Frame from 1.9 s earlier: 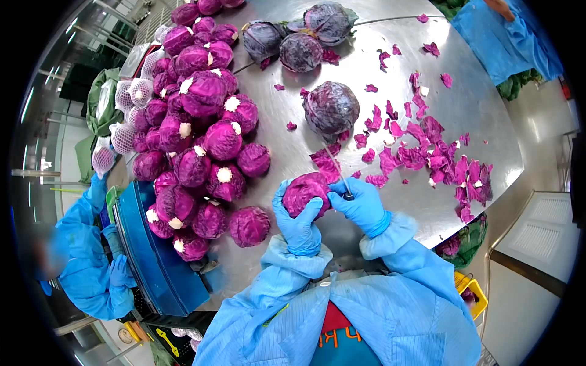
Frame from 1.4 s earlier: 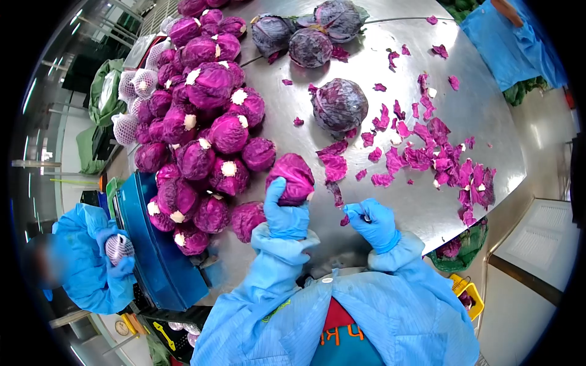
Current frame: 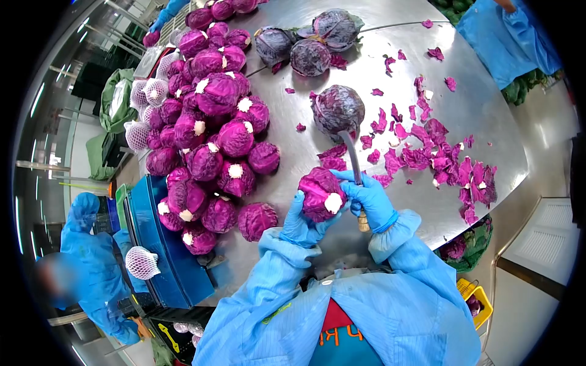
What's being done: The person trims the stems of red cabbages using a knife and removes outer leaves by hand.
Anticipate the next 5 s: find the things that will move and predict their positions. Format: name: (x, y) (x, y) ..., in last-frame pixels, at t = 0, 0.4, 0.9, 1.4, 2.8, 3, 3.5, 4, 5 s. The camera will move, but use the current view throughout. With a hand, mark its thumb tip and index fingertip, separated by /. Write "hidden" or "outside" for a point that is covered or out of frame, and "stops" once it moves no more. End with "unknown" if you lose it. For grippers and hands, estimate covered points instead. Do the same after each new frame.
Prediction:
trimmed red cabbage: (321, 194) (317, 193) (317, 192) (337, 204) (318, 202) (332, 209) (341, 199) (282, 178) (173, 103)
curved knife with wooden handle: (356, 176) (373, 173) (341, 203) (364, 150) (356, 190) (356, 190) (356, 190) (361, 193) (369, 197)
left hand: (296, 190)/(323, 181) (292, 183)/(332, 182) (289, 182)/(323, 179) (316, 193)/(342, 194) (297, 190)/(344, 200) (310, 196)/(349, 203) (342, 200)/(336, 186) (283, 186)/(270, 158) (177, 85)/(164, 84)
right hand: (343, 185)/(335, 174) (367, 175)/(356, 174) (344, 213)/(352, 208) (365, 159)/(362, 166) (357, 190)/(358, 163) (343, 217)/(327, 178) (353, 200)/(349, 181) (338, 186)/(329, 169) (371, 206)/(377, 185)

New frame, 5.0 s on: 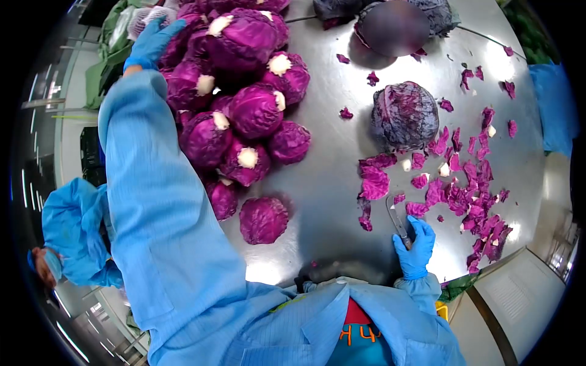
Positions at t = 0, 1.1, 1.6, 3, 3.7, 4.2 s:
trimmed red cabbage: (264, 220) (264, 220) (264, 220) (374, 245) (363, 216) (355, 223)
curved knife with wooden handle: (399, 227) (503, 205) (484, 282) (412, 247) (425, 238) (412, 252)
bunch of cabbage leaf scraps: (469, 194) (464, 188) (466, 276) (451, 285) stops
left hand: (181, 20)/(165, 17) (465, 240)/(495, 198) (456, 310)/(481, 293) (378, 288)/(368, 237) (365, 224)/(368, 202) (362, 254)/(353, 210)
right hand: (397, 237)/(412, 219) (493, 212)/(501, 196) (473, 291)/(481, 280) (398, 251)/(396, 231) (418, 241)/(418, 221) (419, 248)/(393, 258)

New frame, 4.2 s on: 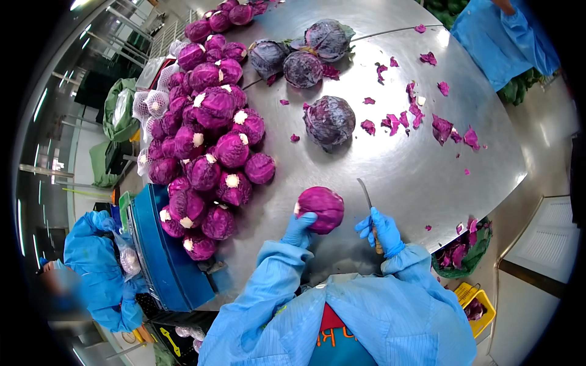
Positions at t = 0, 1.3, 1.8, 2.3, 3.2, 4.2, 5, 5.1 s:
trimmed red cabbage: (320, 210) (335, 209) (330, 211) (326, 215) (326, 209) (335, 208) (341, 213) (341, 217)
curved knife with wooden handle: (372, 214) (341, 206) (357, 191) (364, 181) (347, 196) (347, 179) (347, 185) (348, 188)
torn purple cabbage leaf: hidden hidden hidden hidden hidden hidden (350, 198) (353, 180)
left hand: (314, 215)/(311, 197) (349, 220)/(320, 196) (348, 227)/(313, 197) (343, 230)/(319, 198) (346, 223)/(321, 199) (351, 229)/(333, 195) (348, 232)/(340, 194) (347, 239)/(341, 201)
right hand: (374, 208)/(360, 227) (344, 209)/(353, 223) (346, 204)/(354, 202) (364, 191)/(366, 184) (336, 211)/(340, 198) (344, 192)/(352, 192) (341, 197)/(347, 194) (359, 181)/(363, 181)

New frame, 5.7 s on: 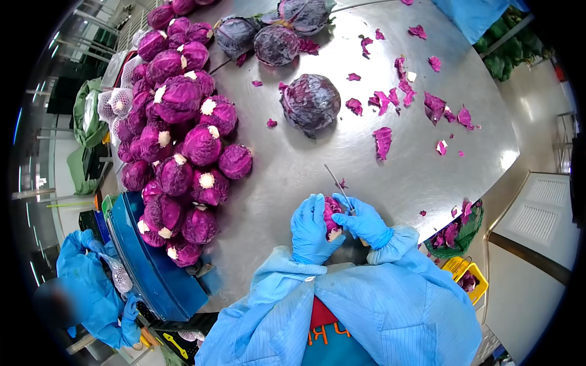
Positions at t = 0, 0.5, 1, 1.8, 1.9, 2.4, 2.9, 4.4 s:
trimmed red cabbage: (331, 218) (328, 217) (303, 211) (303, 209) (303, 209) (300, 214) (305, 212) (281, 221)
curved knife with wooden handle: (344, 195) (390, 187) (330, 204) (306, 198) (308, 197) (325, 200) (331, 199) (325, 196)
curled purple cabbage leaf: hidden hidden hidden hidden hidden hidden (320, 218) (375, 187)
left hand: (341, 233)/(319, 197) (338, 232)/(317, 195) (310, 217)/(286, 193) (308, 213)/(287, 192) (308, 212)/(286, 191) (305, 224)/(287, 196) (313, 221)/(286, 195) (290, 243)/(264, 209)
right hand: (334, 215)/(335, 198) (372, 191)/(368, 187) (330, 211)/(336, 212) (311, 203)/(326, 207) (310, 200)/(323, 207) (310, 213)/(315, 199) (319, 203)/(325, 195) (313, 202)/(313, 194)

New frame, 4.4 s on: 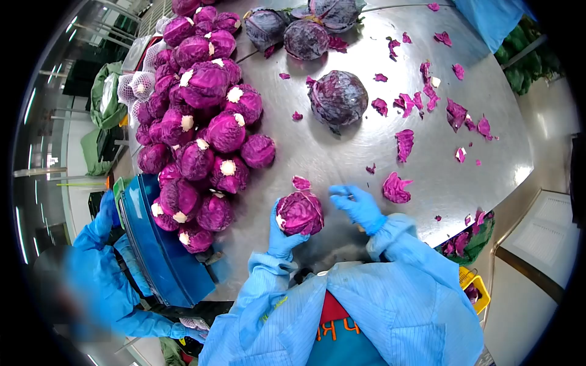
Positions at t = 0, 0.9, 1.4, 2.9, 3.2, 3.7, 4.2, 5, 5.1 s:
trimmed red cabbage: (300, 214) (316, 231) (334, 218) (340, 228) (345, 217) (347, 219) (327, 218) (324, 204) (333, 201)
curved knife with wooden handle: (346, 192) (409, 164) (338, 206) (450, 178) (351, 201) (364, 212) (420, 180) (358, 204) (371, 183)
torn purple cabbage leaf: (404, 145) (404, 140) (414, 132) stops
curled purple cabbage leaf: (396, 188) (436, 167) (452, 157) stops
left hand: (309, 236)/(284, 201) (314, 251)/(311, 207) (345, 240)/(328, 200) (341, 249)/(338, 208) (350, 238)/(334, 192) (357, 239)/(335, 197) (320, 227)/(323, 194) (297, 206)/(329, 195) (317, 240)/(333, 216)
right hand: (334, 198)/(334, 189) (401, 174)/(412, 156) (340, 228)/(341, 204) (432, 175)/(438, 165) (348, 225)/(347, 196) (357, 228)/(356, 214) (415, 180)/(420, 167) (340, 225)/(341, 179) (356, 206)/(346, 177)

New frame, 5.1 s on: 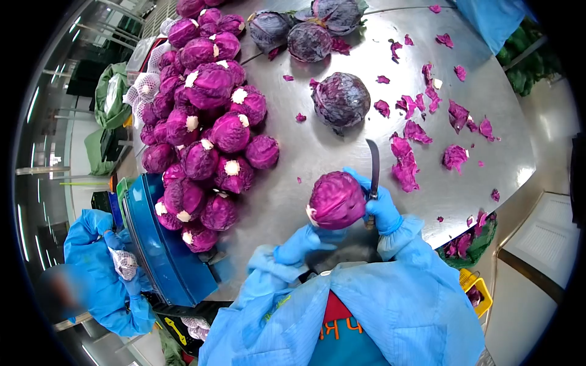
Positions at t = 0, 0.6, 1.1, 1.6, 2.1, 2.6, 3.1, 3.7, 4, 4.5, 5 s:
trimmed red cabbage: (336, 200) (334, 229) (343, 207) (348, 205) (335, 213) (339, 211) (339, 215) (335, 221) (335, 219) (326, 233) (318, 236)
curved knife with wooden handle: (374, 183) (359, 215) (352, 213) (355, 195) (349, 219) (349, 206) (350, 206) (332, 209) (335, 204) (423, 169) (333, 212)
left hand: (320, 239)/(336, 216) (340, 257)/(325, 200) (353, 226)/(328, 187) (356, 222)/(335, 192) (349, 230)/(316, 196) (355, 226)/(318, 195) (355, 229)/(319, 197) (347, 223)/(326, 205) (346, 226)/(336, 208) (336, 248)/(321, 214) (324, 245)/(304, 217)
right hand: (358, 205)/(349, 177) (352, 206)/(345, 220) (355, 225)/(367, 223) (359, 205)/(367, 211) (353, 225)/(361, 231) (351, 209)/(357, 229) (354, 213)/(356, 223) (336, 225)/(334, 203) (339, 217)/(338, 199) (413, 180)/(424, 159) (336, 218)/(333, 210)

